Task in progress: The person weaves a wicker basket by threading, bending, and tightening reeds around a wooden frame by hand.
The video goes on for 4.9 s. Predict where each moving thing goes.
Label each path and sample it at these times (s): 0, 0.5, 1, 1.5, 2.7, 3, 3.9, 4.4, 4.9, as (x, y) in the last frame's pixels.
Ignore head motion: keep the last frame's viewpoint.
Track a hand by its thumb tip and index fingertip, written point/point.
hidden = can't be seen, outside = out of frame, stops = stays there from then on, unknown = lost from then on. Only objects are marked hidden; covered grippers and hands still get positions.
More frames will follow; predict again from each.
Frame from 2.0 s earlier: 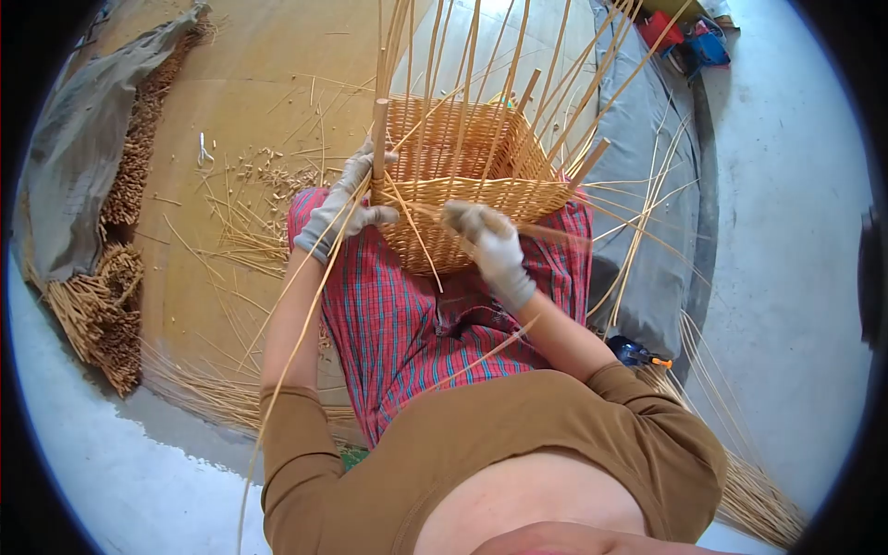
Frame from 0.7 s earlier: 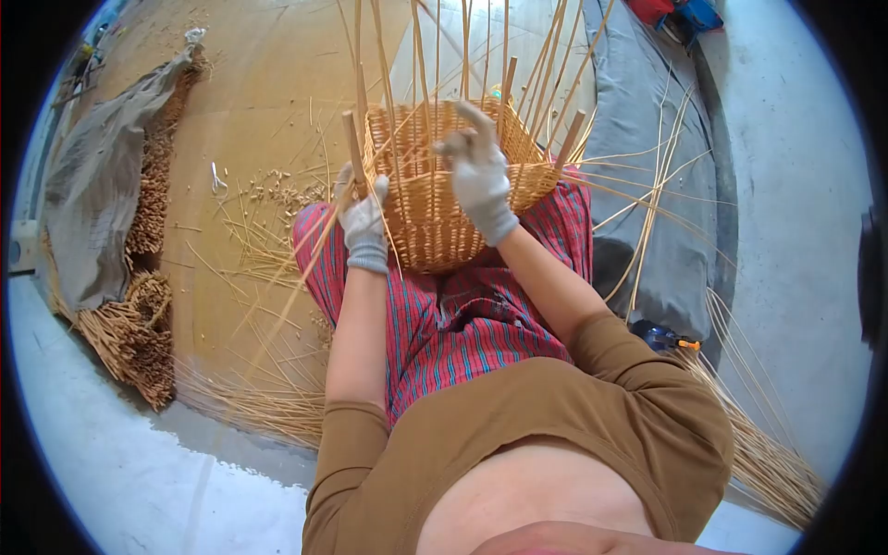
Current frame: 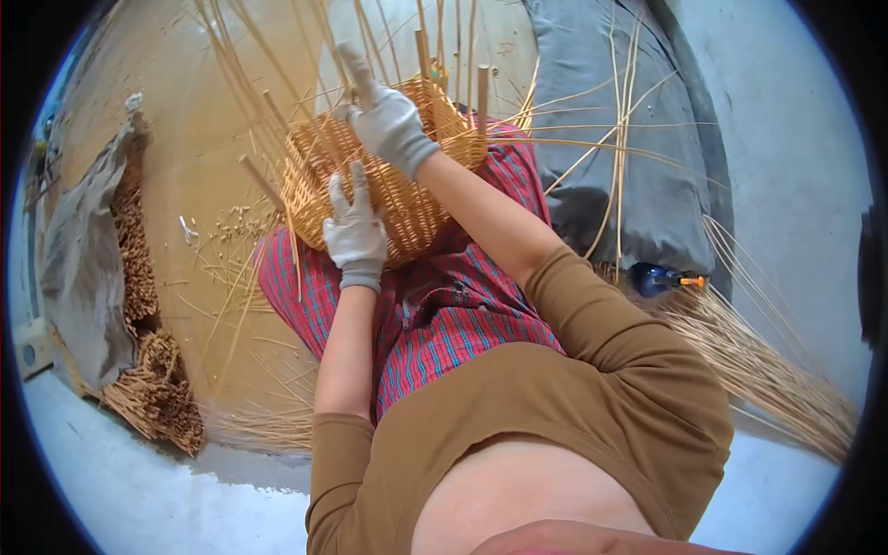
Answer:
wicker basket: (382, 172) (378, 172) (372, 178) (372, 183) (374, 179) (374, 176) (382, 168) (372, 174) (362, 174)
left hand: (377, 208)/(357, 164) (422, 183)/(418, 140) (420, 183)/(431, 140) (348, 223)/(338, 204) (306, 237)/(290, 224) (342, 230)/(325, 188) (432, 175)/(440, 129) (294, 229)/(292, 229) (289, 230)/(271, 199)
right hand: (359, 107)/(351, 73) (432, 102)/(431, 63) (448, 131)/(447, 100) (360, 190)/(358, 159) (353, 160)/(339, 161) (373, 152)/(364, 149) (483, 128)/(488, 101) (379, 210)/(370, 204) (328, 295)/(312, 287)

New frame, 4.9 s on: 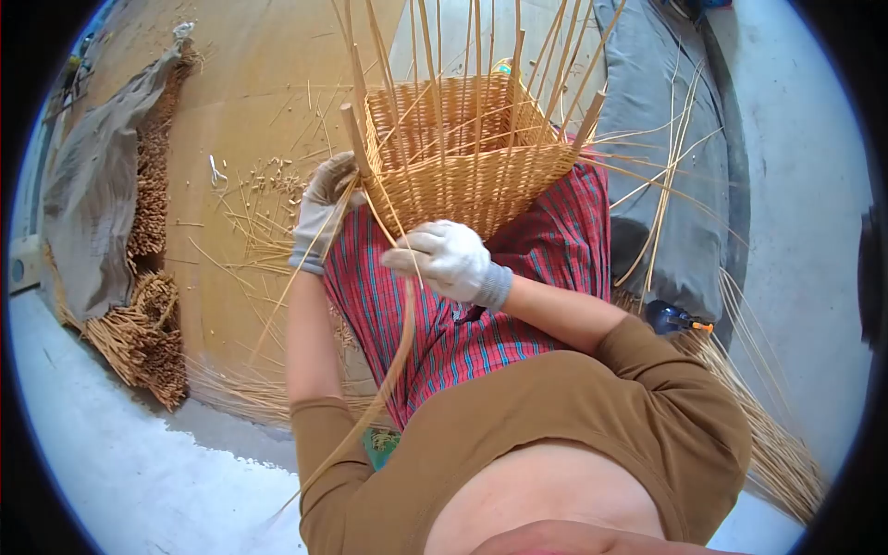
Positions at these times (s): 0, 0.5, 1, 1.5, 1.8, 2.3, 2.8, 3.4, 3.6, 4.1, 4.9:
left hand: (364, 193)/(349, 154) (387, 169)/(373, 163) (385, 159)/(369, 153) (438, 167)/(428, 151) (456, 150)/(439, 142) (497, 174)/(520, 135) (388, 205)/(365, 179) (374, 198)/(359, 178) (378, 201)/(365, 180) (410, 158)/(396, 144) (383, 187)/(373, 182)
right hand: (405, 271)/(391, 260) (387, 111)/(376, 55) (397, 113)/(404, 50) (519, 153)/(517, 145) (511, 94)/(528, 61) (590, 142)/(596, 116) (365, 102)/(409, 86) (406, 136)/(409, 95) (465, 135)/(441, 137) (459, 91)/(454, 65) (516, 184)/(507, 171)

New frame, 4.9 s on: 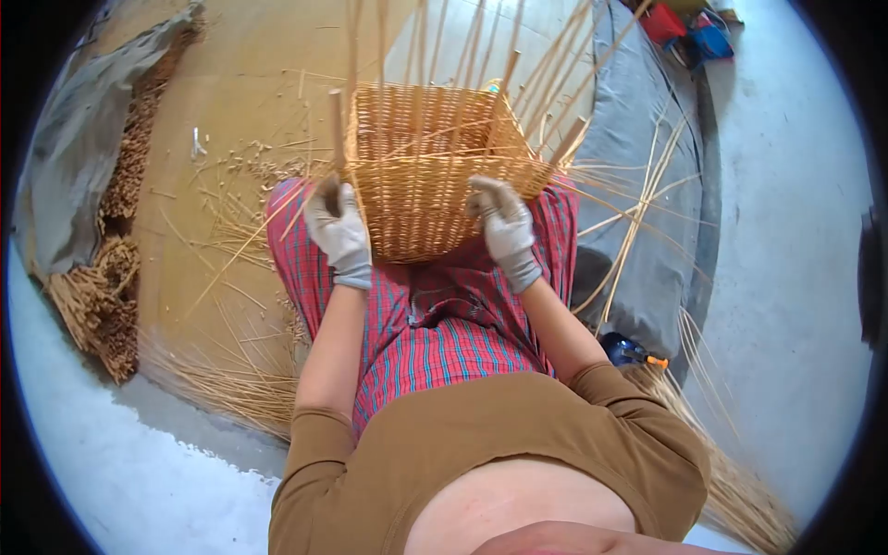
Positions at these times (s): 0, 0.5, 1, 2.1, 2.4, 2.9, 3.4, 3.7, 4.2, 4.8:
left hand: (355, 182)/(346, 175) (347, 183)/(329, 162) (361, 158)/(351, 146) (374, 169)/(359, 161) (373, 164)/(348, 149) (359, 175)/(350, 145) (358, 157)/(352, 152) (356, 156)/(349, 153) (354, 162)/(339, 159) (412, 187)/(436, 145)
right hand: (485, 197)/(478, 183) (375, 218)/(357, 202) (414, 126)/(404, 85) (434, 127)/(440, 121) (397, 166)/(390, 134) (394, 206)/(388, 203) (390, 87)/(382, 63) (415, 119)/(405, 105) (467, 170)/(463, 158) (508, 171)/(507, 147)

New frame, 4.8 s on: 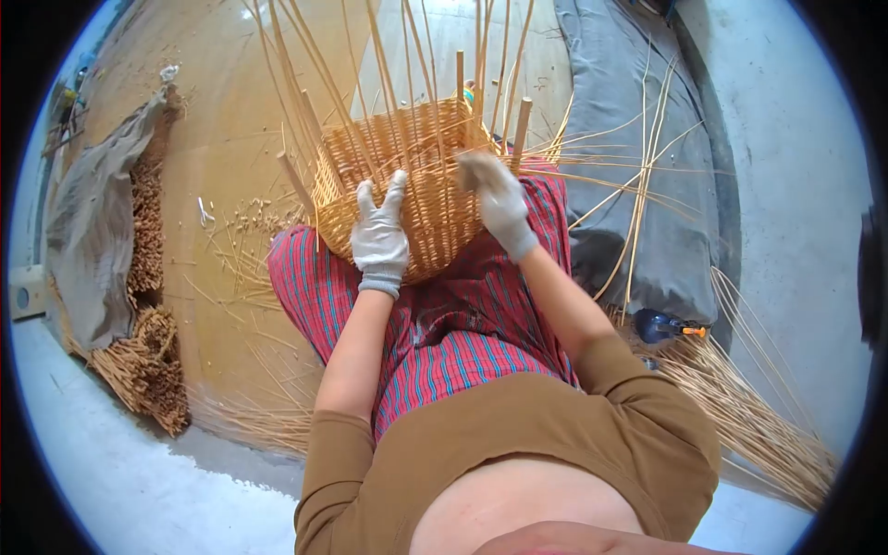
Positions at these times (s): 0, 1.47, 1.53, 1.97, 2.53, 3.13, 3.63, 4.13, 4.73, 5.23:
wicker basket: (405, 187) (406, 187) (407, 191) (407, 214) (399, 202) (396, 202) (408, 189) (395, 199) (406, 185) (402, 189)
left hand: (387, 217)/(397, 173) (363, 243)/(335, 215) (360, 248)/(337, 224) (315, 216)/(306, 213) (341, 222)/(319, 181) (314, 217)/(314, 213) (300, 180)/(308, 182) (303, 230)/(304, 224) (306, 187)/(312, 188) (350, 234)/(353, 231)
right hand: (474, 179)/(465, 156) (471, 155)/(477, 128) (472, 162)/(478, 136) (414, 263)/(405, 245) (403, 191)/(394, 189) (284, 333)/(244, 320) (314, 338)/(291, 324) (320, 359)/(301, 354) (279, 289)/(275, 287) (254, 287)/(256, 285)

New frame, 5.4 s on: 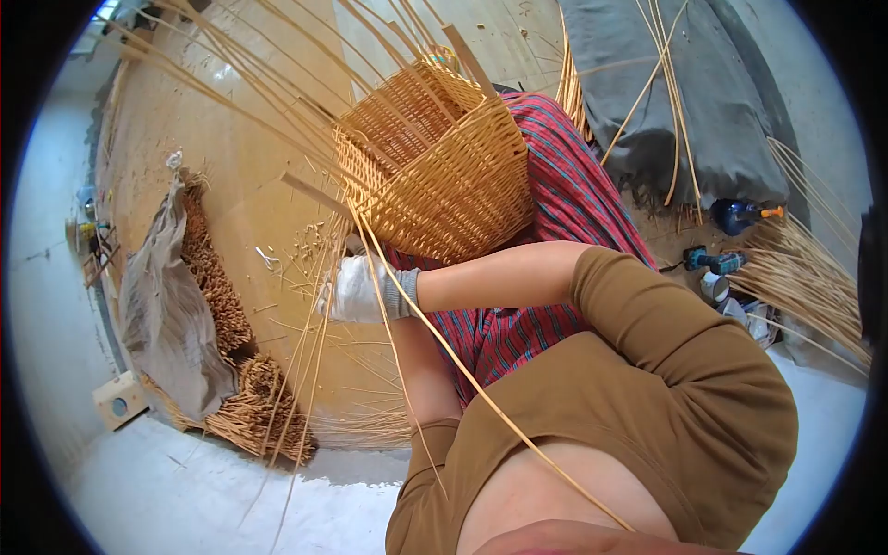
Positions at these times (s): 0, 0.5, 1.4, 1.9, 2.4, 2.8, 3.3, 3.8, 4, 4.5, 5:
wicker basket: (433, 160) (436, 162) (427, 170) (430, 172) (436, 169) (430, 178) (432, 166) (425, 164) stops
left hand: (400, 210)/(400, 205) (392, 215)/(388, 206) (372, 219)/(359, 214) (367, 204)/(364, 209) (369, 199)/(361, 205) (420, 202)/(379, 200) (435, 181)/(422, 136) (483, 133)/(459, 92) (460, 125)/(447, 105) (465, 23)/(438, 6) (503, 115)/(470, 90)
right hand: (329, 313)/(335, 302) (337, 275)/(344, 272) (418, 176)/(414, 172) (324, 155)/(294, 150) (388, 134)/(376, 104) (460, 125)/(456, 126) (499, 96)/(500, 65) (538, 81)/(528, 59) (489, 137)/(476, 110) (468, 93)/(476, 79) (458, 70)/(449, 65)

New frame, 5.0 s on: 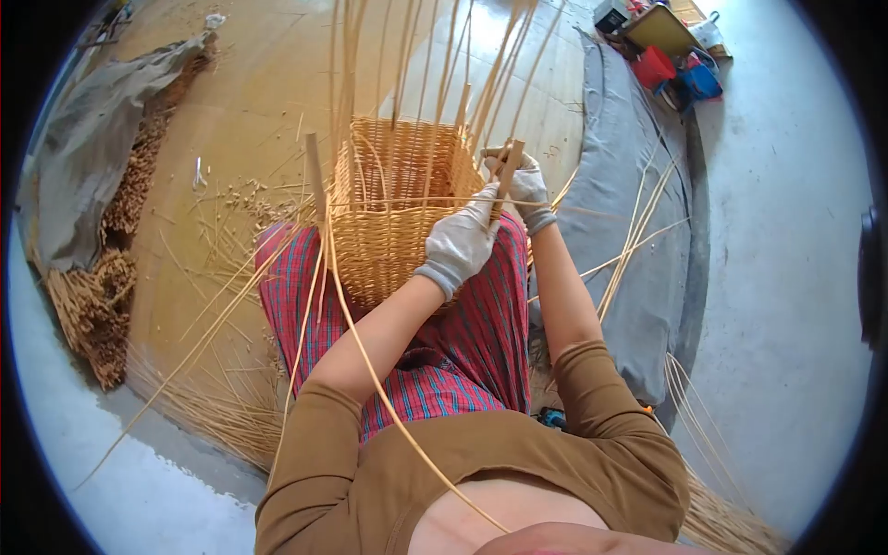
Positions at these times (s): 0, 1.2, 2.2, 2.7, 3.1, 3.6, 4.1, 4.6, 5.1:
wicker basket: (405, 211) (405, 228) (415, 218) (429, 202) (405, 205) (402, 220) stops
left hand: (498, 223)/(489, 187) (377, 256)/(381, 214) (421, 239)/(440, 199) (497, 200)/(488, 184) (498, 194)/(487, 179) (322, 239)/(308, 229) (342, 221)/(320, 187) (347, 202)/(338, 197) (357, 237)/(339, 220)
right hand: (488, 165)/(484, 156) (438, 198)/(431, 192) (502, 166)/(522, 143) (507, 186)/(508, 172) (513, 154)/(503, 134) (419, 270)/(417, 257) (416, 212)/(408, 207) (344, 138)/(342, 72) (466, 212)/(460, 207)

